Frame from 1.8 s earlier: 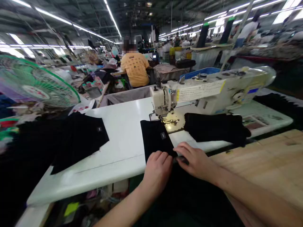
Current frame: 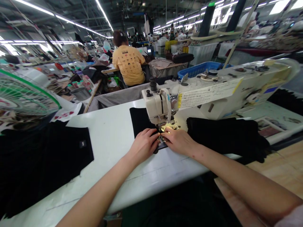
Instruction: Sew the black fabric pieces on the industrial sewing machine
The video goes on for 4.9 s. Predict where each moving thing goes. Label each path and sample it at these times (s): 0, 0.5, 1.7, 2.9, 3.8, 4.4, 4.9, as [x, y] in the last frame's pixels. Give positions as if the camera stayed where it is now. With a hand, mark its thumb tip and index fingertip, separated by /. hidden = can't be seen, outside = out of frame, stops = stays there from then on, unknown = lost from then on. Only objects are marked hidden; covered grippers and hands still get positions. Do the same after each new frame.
black fabric piece with label: [143, 126] [142, 122] [63, 154] [54, 162] stops
black fabric piece with label: [225, 136] [225, 136] [225, 136] [185, 174] [168, 172] [163, 184] [181, 175]
small metal thread snips: [171, 158] [174, 167] [182, 178] [240, 137] [212, 208] [210, 210] [225, 155]
left hand: [159, 140]/[161, 136] [156, 136]/[160, 132] [52, 131]/[52, 143] [165, 151]/[162, 131] [171, 187]/[175, 171] [166, 179]/[170, 178] [183, 180]/[170, 181]
right hand: [165, 138]/[163, 138] [176, 164]/[168, 158] [188, 176]/[178, 171] [217, 135]/[211, 142] [183, 174]/[173, 180] [183, 182]/[169, 189] [203, 185]/[194, 168]

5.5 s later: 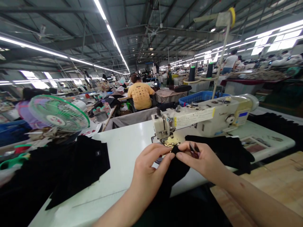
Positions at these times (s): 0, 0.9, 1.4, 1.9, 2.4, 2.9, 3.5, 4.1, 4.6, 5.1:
black fabric piece with label: [171, 175] [162, 173] [170, 177] [159, 182] [161, 188] [164, 183] [165, 181] [166, 179] [164, 175] [162, 174]
small metal thread snips: [194, 149] [203, 147] [183, 152] [186, 174] [184, 172] hidden hidden hidden [168, 220] [167, 213]
left hand: [172, 154]/[174, 153] [140, 151]/[139, 151] [162, 153]/[169, 151] [153, 136]/[154, 140] [161, 150]/[162, 152] [161, 147]/[162, 148] [162, 145]/[162, 147] [160, 145]/[160, 143] [160, 219]/[154, 215] [156, 208]/[155, 222]
right hand: [177, 154]/[179, 158] [185, 152]/[182, 151] [170, 154]/[169, 149] [175, 179]/[184, 183] [177, 173]/[175, 174] [172, 168]/[169, 163] [172, 168]/[169, 162] [173, 165]/[170, 161] [166, 206]/[158, 202] [166, 200]/[155, 198]

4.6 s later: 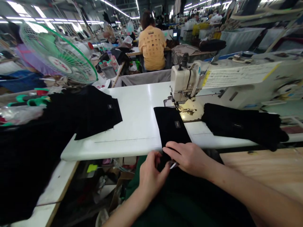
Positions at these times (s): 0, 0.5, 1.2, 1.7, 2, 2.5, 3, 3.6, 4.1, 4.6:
black fabric piece with label: [171, 134] [165, 134] [165, 133] [173, 135] [174, 136] [176, 132] [175, 126] [172, 116] [169, 106] [168, 98]
small metal thread snips: [173, 165] [174, 161] [173, 163] [197, 144] [198, 142] [199, 141] [195, 155] [190, 143] [184, 129] hidden
left hand: [165, 163]/[160, 160] [162, 156]/[161, 164] [159, 152]/[163, 164] [162, 156]/[163, 165] [161, 156]/[162, 165] [185, 151]/[185, 148] [186, 142]/[187, 136] [181, 128]/[183, 122] [178, 123]/[179, 119] [175, 116]/[176, 114]
right hand: [173, 156]/[165, 152] [175, 152]/[164, 149] [174, 153]/[164, 149] [192, 148]/[193, 155] [190, 144]/[194, 149] [189, 143]/[192, 150] [193, 148]/[190, 149] [188, 138]/[185, 139] [183, 127]/[181, 126] [180, 117]/[178, 116]

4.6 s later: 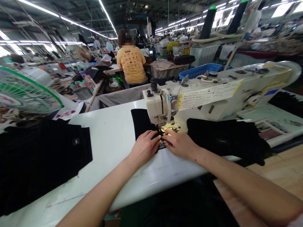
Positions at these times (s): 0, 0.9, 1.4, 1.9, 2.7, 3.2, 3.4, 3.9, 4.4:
black fabric piece with label: [145, 127] [143, 124] [137, 137] [52, 158] [54, 160] stops
black fabric piece with label: [226, 138] [226, 138] [226, 138] [226, 138] [218, 135] [186, 192] [185, 182] [179, 191] [172, 190]
small metal thread snips: hidden hidden hidden hidden hidden hidden hidden [201, 171] [201, 179]
left hand: [160, 142]/[161, 138] [157, 135]/[151, 124] [126, 135]/[124, 136] [48, 132]/[40, 134] [187, 173]/[194, 181] [191, 176]/[193, 160] [180, 182]/[185, 161] [169, 182]/[173, 168] [157, 174]/[161, 171]
right hand: [165, 142]/[163, 140] [175, 163]/[169, 160] [185, 175]/[180, 172] [201, 164]/[194, 160] [222, 136]/[215, 136] outside [197, 175]/[201, 164] [183, 181]/[174, 182] [184, 190]/[193, 182]

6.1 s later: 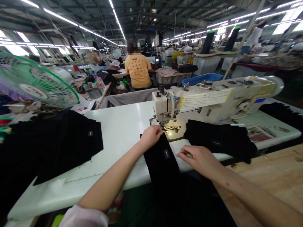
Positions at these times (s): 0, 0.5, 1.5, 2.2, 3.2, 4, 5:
black fabric piece with label: [161, 165] [160, 158] [162, 157] [155, 154] [153, 162] [161, 161] [158, 153]
small metal thread snips: [187, 154] hidden hidden hidden [163, 200] [189, 168] [187, 181]
left hand: [160, 133]/[161, 135] [158, 128]/[159, 130] [156, 128]/[157, 127] [158, 178]/[157, 181] [151, 192]/[155, 189] [152, 192]/[158, 200] [174, 173]/[175, 173]
right hand: [178, 155]/[181, 161] [169, 148]/[165, 144] [170, 148]/[167, 144] [164, 175]/[160, 177] [163, 187]/[150, 186] [182, 173]/[183, 181] [185, 175]/[178, 170]

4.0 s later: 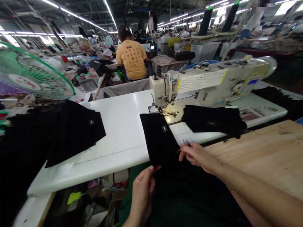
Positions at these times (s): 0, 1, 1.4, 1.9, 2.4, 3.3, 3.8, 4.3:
black fabric piece with label: [160, 141] [157, 134] [155, 130] [152, 126] [150, 116] [146, 107] [143, 114] [146, 137]
small metal thread snips: [185, 145] [184, 155] [182, 158] [174, 141] [169, 130] [169, 140] [172, 144] [175, 147]
left hand: [153, 166]/[159, 172] [172, 149]/[173, 150] [168, 137]/[170, 129] [164, 126]/[165, 120] [163, 128]/[165, 126] [158, 117]/[160, 115] [161, 129]/[153, 118] [134, 123]/[132, 127]
right hand: [179, 149]/[180, 156] [182, 150]/[175, 147] [179, 150]/[176, 152] [173, 137]/[171, 138] [169, 128]/[165, 127] [170, 136]/[165, 132] [173, 140]/[166, 136] [173, 142]/[168, 137]

